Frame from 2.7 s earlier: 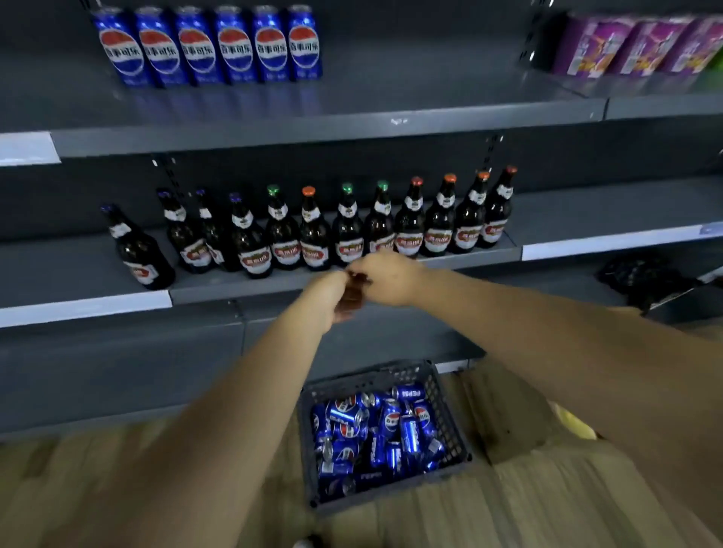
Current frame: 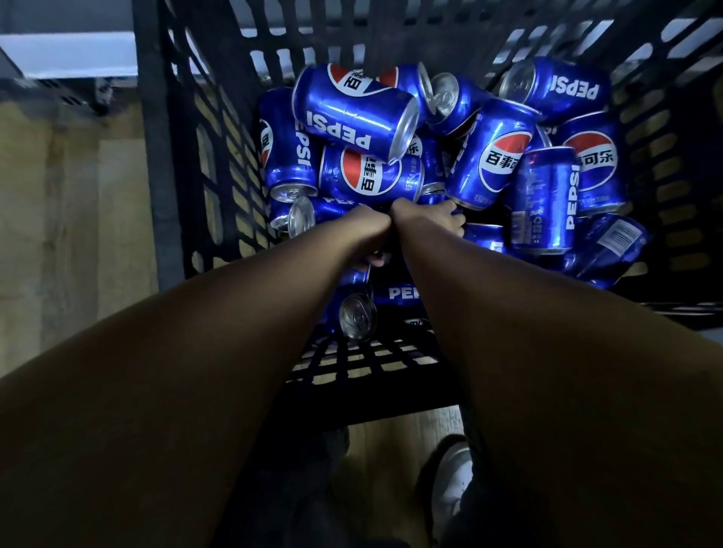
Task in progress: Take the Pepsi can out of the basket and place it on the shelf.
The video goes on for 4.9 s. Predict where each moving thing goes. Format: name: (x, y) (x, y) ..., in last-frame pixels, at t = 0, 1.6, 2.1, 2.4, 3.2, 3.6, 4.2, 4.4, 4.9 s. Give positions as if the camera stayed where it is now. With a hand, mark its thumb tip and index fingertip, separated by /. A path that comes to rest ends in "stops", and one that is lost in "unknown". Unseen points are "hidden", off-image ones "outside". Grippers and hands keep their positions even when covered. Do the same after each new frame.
blue Pepsi can: (482, 240) (482, 240) (487, 245) (489, 248) (443, 217) (448, 216) hidden hidden hidden

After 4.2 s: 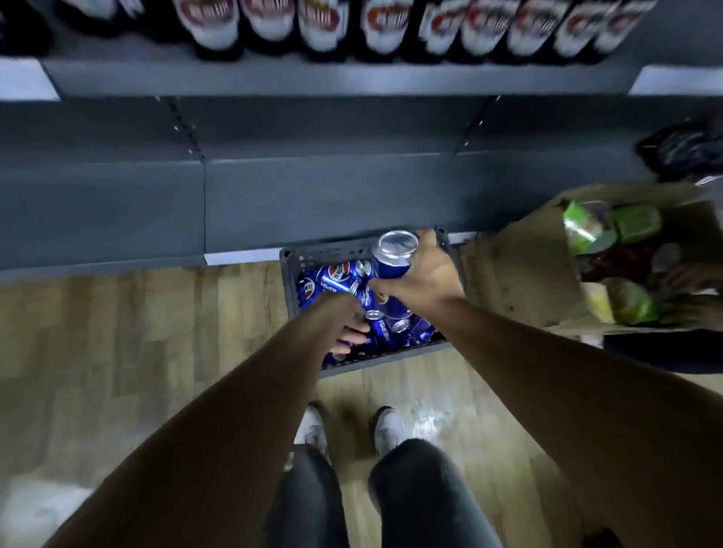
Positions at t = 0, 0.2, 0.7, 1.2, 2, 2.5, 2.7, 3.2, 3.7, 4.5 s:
blue Pepsi can: (393, 260) (407, 243) (409, 65) hidden hidden hidden hidden hidden hidden hidden
left hand: (358, 308)/(368, 318) (354, 286)/(364, 293) (314, 159)/(335, 184) outside unknown
right hand: (370, 283)/(407, 248) (371, 262)/(421, 213) (331, 69)/outside unknown

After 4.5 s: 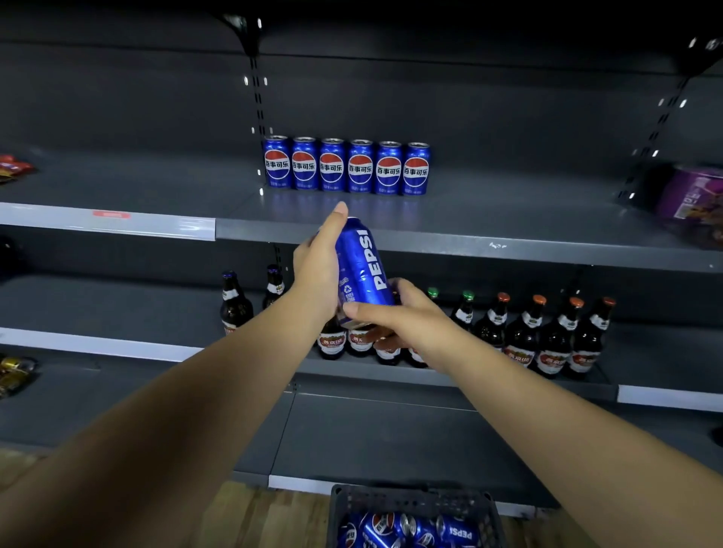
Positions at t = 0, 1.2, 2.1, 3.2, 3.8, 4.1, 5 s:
blue Pepsi can: (361, 271) (358, 254) (352, 263) (410, 194) (450, 195) (453, 191) (451, 182)
left hand: (351, 209)/(348, 235) (342, 179)/(353, 214) (344, 199)/(353, 226) (378, 203)/(383, 201) (410, 197)/(416, 201) (419, 200)/(424, 202) (424, 193)/(429, 196)
right hand: (340, 307)/(360, 288) (327, 307)/(353, 265) (335, 312)/(349, 278) (382, 221)/(404, 204) (422, 210)/(449, 206) (426, 207)/(455, 201) (435, 201)/(454, 196)

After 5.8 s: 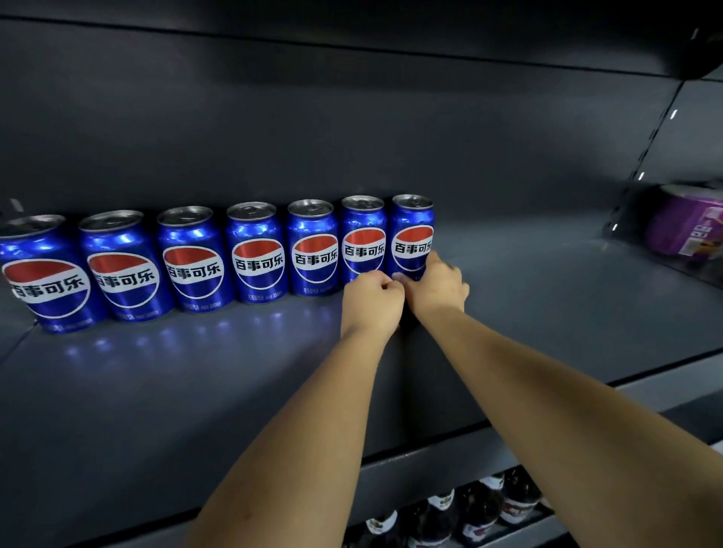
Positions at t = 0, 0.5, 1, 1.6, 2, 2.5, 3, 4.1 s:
left hand: (391, 282)/(396, 297) (391, 292)/(401, 301) (469, 319)/(483, 347) outside outside outside outside outside
right hand: (396, 270)/(420, 259) (407, 292)/(411, 282) (508, 333)/(495, 326) outside outside outside outside outside

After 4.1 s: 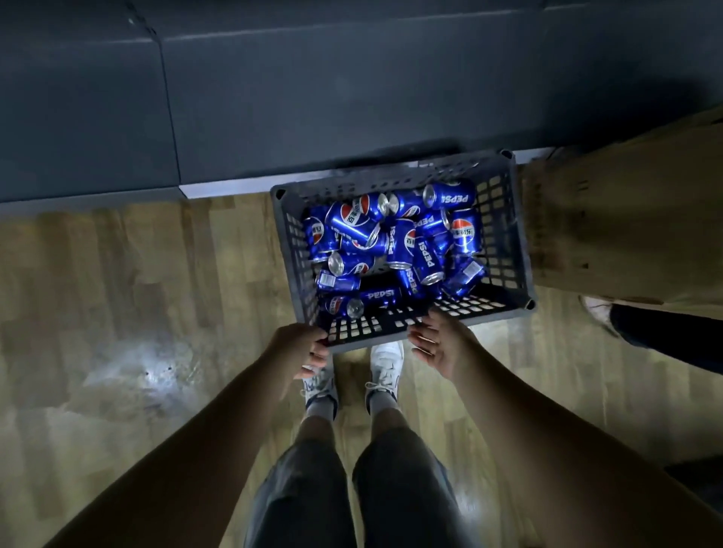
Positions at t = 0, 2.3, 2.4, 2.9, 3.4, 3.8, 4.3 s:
blue Pepsi can: (342, 306) (351, 305) (358, 304) (382, 311) (468, 305) hidden hidden
left hand: (322, 334)/(328, 341) (319, 302)/(326, 307) (315, 302)/(317, 309) (262, 350)/(258, 360) (242, 188)/(249, 192) unknown
right hand: (427, 313)/(413, 322) (343, 313)/(373, 289) (352, 313)/(382, 285) (382, 332)/(405, 272) (543, 371)/(468, 215) unknown

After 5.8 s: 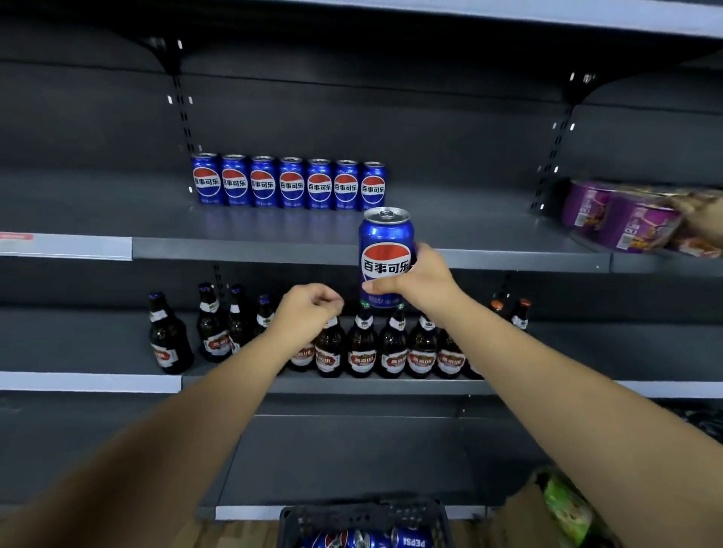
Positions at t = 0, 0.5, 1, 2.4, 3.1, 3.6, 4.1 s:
blue Pepsi can: (386, 256) (396, 206) (398, 200) (400, 188) (399, 186) (399, 186) hidden
left hand: (338, 306)/(344, 304) (361, 237)/(367, 240) (368, 217)/(371, 218) (369, 211)/(375, 216) (378, 223)/(385, 228) (388, 293)/(395, 295) (368, 394)/(377, 395)
right hand: (361, 288)/(384, 253) (376, 230)/(399, 205) (381, 217)/(401, 202) (393, 212)/(416, 199) (393, 220)/(396, 211) (408, 292)/(391, 278) (386, 386)/(372, 371)

